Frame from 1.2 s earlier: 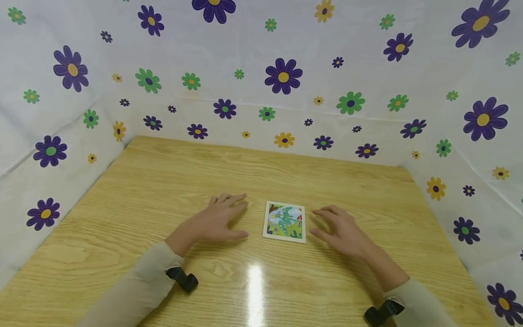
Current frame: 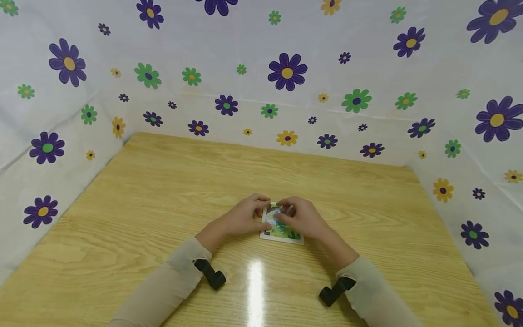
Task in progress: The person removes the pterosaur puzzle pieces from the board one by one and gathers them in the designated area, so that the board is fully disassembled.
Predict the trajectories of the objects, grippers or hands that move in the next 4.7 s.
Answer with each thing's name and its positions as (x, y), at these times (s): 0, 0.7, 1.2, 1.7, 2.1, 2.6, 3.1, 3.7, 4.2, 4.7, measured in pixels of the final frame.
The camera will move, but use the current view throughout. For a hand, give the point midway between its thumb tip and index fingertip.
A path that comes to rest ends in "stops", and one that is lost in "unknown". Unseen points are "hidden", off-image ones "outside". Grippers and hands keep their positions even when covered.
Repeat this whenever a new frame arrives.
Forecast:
right hand: (277, 209) (274, 209) (271, 210) (272, 212) (270, 217) (267, 211) (266, 211) (266, 209) (269, 204) (279, 202)

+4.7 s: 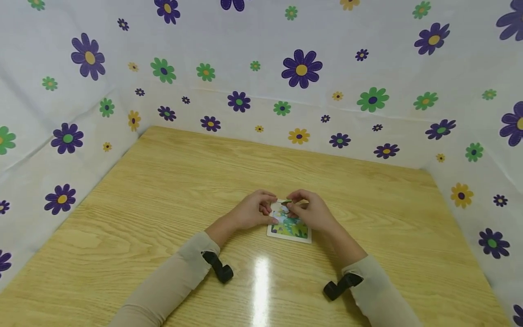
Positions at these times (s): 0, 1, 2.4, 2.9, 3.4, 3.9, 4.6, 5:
puzzle corner piece with brown tree: (287, 204) (320, 209) hidden hidden hidden hidden hidden hidden
right hand: (288, 200) (321, 205) (309, 201) (292, 204) (285, 207) (286, 209) (294, 202) (296, 200)

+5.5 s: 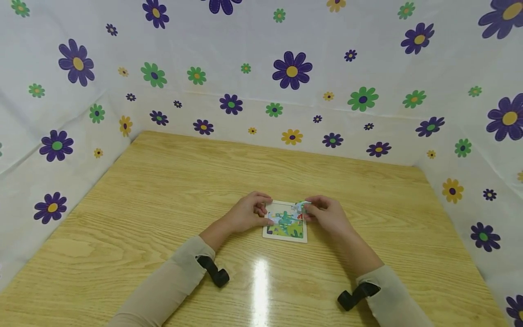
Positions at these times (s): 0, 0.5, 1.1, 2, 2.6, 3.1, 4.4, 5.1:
puzzle edge piece with green pterosaur head: (302, 207) (320, 207) (331, 210) (330, 211) hidden hidden (333, 212) (333, 212)
right hand: (305, 202) (320, 203) (329, 206) (330, 205) (320, 203) (302, 207) (296, 207) (308, 208)

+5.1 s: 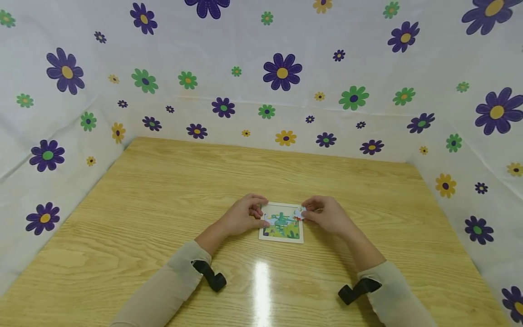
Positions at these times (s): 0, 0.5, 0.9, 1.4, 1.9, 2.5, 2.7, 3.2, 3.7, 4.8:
puzzle corner piece with pale sky: (299, 213) (313, 209) (328, 204) (340, 203) (346, 209) (344, 211) (342, 211) hidden hidden (346, 212)
right hand: (302, 209) (316, 205) (331, 199) (343, 198) (348, 203) (345, 206) (346, 205) (339, 204) (320, 203) (273, 212)

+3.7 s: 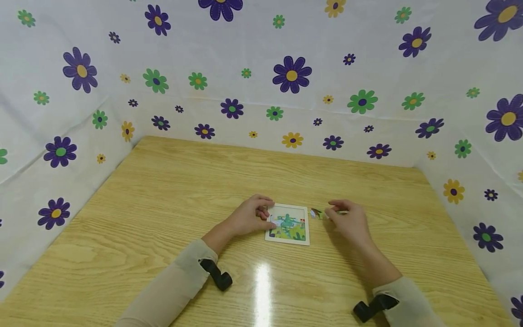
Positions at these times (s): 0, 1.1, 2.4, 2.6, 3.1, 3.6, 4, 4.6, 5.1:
puzzle edge piece with cloud and wing tip: (278, 222) (278, 222) (277, 222) (276, 223) (276, 221) (275, 221) (275, 221) (282, 221) (295, 219)
right hand: (327, 205) (279, 214) (278, 219) (277, 220) (275, 219) (276, 217) (274, 213) (284, 217) (297, 215)

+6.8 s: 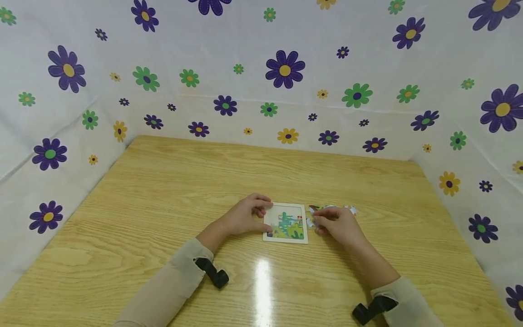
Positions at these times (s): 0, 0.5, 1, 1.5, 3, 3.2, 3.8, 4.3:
right hand: (314, 216) (314, 210) (307, 210) (297, 210) (285, 214) (286, 213) (288, 210) (293, 212)

